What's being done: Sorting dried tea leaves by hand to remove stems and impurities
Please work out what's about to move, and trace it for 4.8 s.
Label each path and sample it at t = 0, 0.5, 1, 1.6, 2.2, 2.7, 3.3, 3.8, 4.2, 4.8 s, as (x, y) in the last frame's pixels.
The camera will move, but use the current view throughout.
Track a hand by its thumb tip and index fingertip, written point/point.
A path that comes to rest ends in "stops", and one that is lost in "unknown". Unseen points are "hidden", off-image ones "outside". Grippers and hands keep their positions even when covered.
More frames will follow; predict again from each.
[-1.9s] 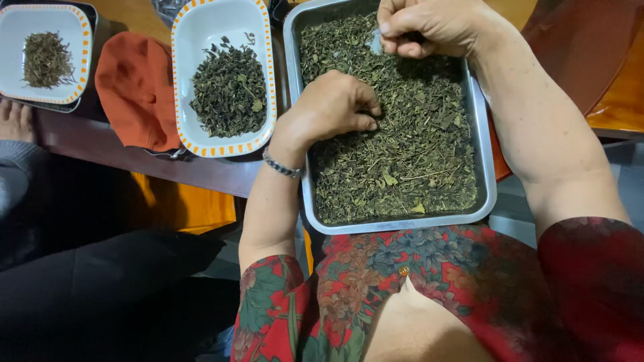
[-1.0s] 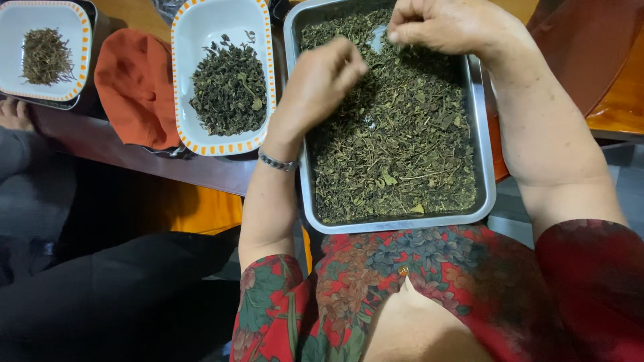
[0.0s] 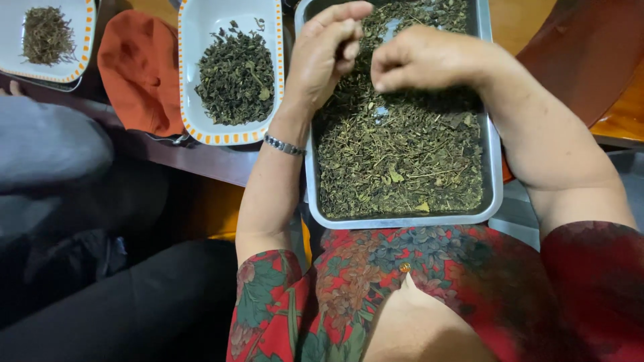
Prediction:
small handful of dried tea leaves: hidden (414, 36) (305, 4) hidden hidden hidden hidden hidden hidden hidden
small handful of dried tea leaves: hidden (337, 43) (177, 25) hidden hidden hidden hidden hidden hidden hidden
left hand: (355, 26)/(370, 9) (345, 33)/(349, 8) (133, 3)/outside (97, 16)/outside (116, 11)/outside (177, 30)/outside (191, 7)/outside (214, 1)/outside (338, 50)/(340, 48) (369, 72)/(365, 68)
right hand: (381, 89)/(379, 89) (384, 32)/(384, 32) outside outside (277, 87)/(282, 99) (332, 69)/(327, 69) (359, 163)/(339, 134) (381, 50)/(375, 51) (395, 43)/(389, 41) (412, 30)/(405, 29)

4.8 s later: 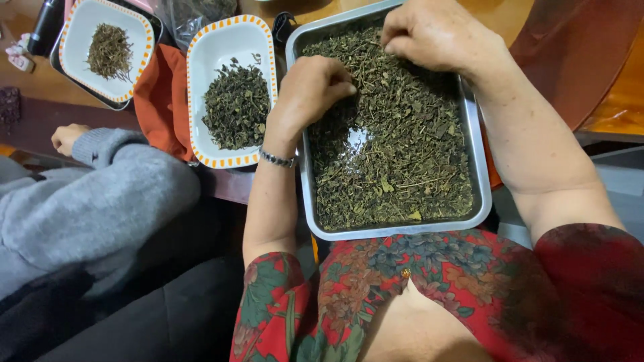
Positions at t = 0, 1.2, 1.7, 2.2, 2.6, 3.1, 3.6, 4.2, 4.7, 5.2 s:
left hand: (353, 91)/(349, 87) (328, 70)/(335, 62) (341, 66)/(343, 62) (340, 79)/(345, 80) (321, 66)/(325, 61) (325, 66)/(332, 64) (329, 67)/(323, 65) (322, 64)/(325, 64) (302, 64)/(311, 66) (331, 45)/(346, 29)
right hand: (389, 50)/(384, 48) (358, 82)/(362, 76) (370, 33)/(368, 37) (375, 4)/(378, 26) (378, 41)/(379, 43) (371, 67)/(364, 55) (372, 50)/(355, 42) (371, 46)/(368, 45) (363, 45)/(369, 50) (374, 37)/(362, 30)

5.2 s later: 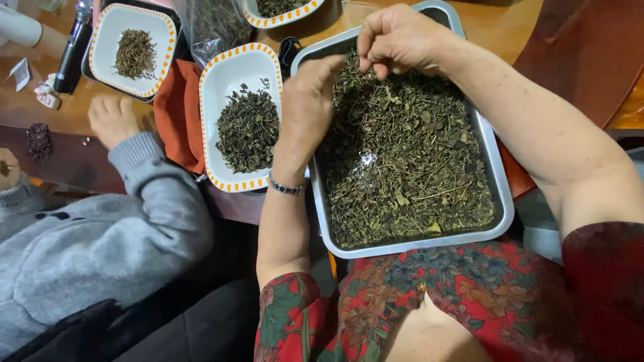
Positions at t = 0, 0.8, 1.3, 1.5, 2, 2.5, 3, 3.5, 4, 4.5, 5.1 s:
left hand: (332, 74)/(346, 58) (321, 83)/(326, 72) (322, 84)/(333, 55) (330, 96)/(342, 61) (339, 84)/(357, 70) (340, 95)/(349, 78) (372, 130)/(385, 120) (332, 92)/(337, 92) (342, 97)/(343, 84) (388, 115)/(396, 91) (362, 97)/(364, 89)
right hand: (374, 62)/(362, 57) (373, 97)/(377, 91) (382, 92)/(382, 84) (381, 90)/(375, 65) (388, 98)/(392, 95) (370, 105)/(381, 103) (382, 70)/(388, 73) (371, 101)/(368, 93) (364, 84)/(369, 82) (373, 64)/(367, 60) (388, 46)/(369, 53)

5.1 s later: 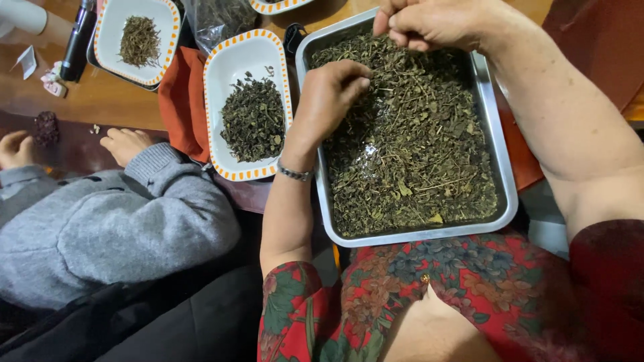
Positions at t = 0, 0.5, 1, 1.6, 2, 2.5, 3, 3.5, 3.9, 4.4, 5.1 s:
left hand: (369, 83)/(371, 75) (364, 76)/(370, 66) (347, 82)/(350, 67) (355, 85)/(355, 77) (390, 114)/(399, 98) (360, 63)/(363, 66) (327, 58)/(330, 50) (360, 101)/(351, 82) (352, 88)/(346, 91) (338, 110)/(325, 98) (334, 95)/(329, 98)
right hand: (397, 29)/(378, 37) (388, 58)/(382, 62) (383, 88)/(383, 85) (386, 48)/(390, 53) (394, 37)/(385, 39) (423, 42)/(432, 56) (367, 80)/(376, 85) (374, 113)/(373, 80) (380, 83)/(392, 78) (375, 168)/(353, 153) (382, 87)/(391, 90)

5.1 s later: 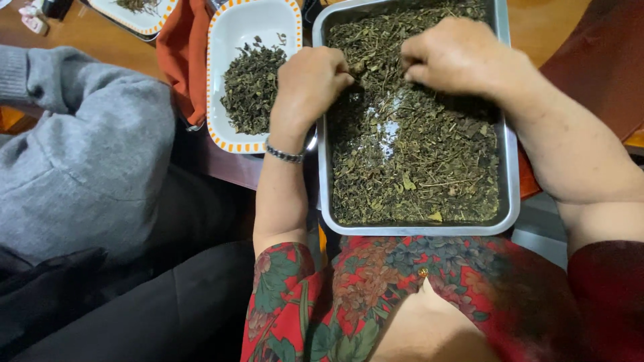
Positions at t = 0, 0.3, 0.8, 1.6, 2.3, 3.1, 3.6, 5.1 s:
left hand: (352, 77)/(346, 79) (345, 66)/(343, 72) (381, 85)/(379, 69) (364, 61)/(359, 71) (389, 80)/(385, 66) (388, 54)/(384, 64) (398, 58)/(385, 71) (365, 80)/(373, 74)
right hand: (405, 75)/(414, 79) (420, 49)/(425, 53) (401, 76)/(402, 74) (395, 58)/(425, 67) (410, 55)/(409, 54) (409, 82)/(403, 77) (392, 65)/(394, 56) (404, 64)/(395, 62)

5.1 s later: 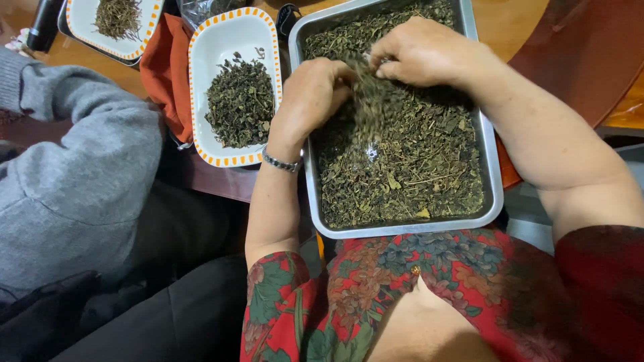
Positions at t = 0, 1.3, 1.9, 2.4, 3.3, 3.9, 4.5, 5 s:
left hand: (344, 89)/(352, 83) (338, 68)/(323, 66) (353, 56)/(355, 64) (359, 61)/(363, 60) (350, 76)/(344, 74) (344, 77)/(346, 73) (348, 49)/(346, 59) (347, 46)/(343, 52)
right hand: (380, 71)/(372, 70) (383, 66)/(389, 64) (380, 56)/(373, 53) (364, 54)/(364, 54) (395, 62)/(401, 58) (379, 105)/(368, 93) (376, 42)/(389, 50) (373, 21)/(391, 32)

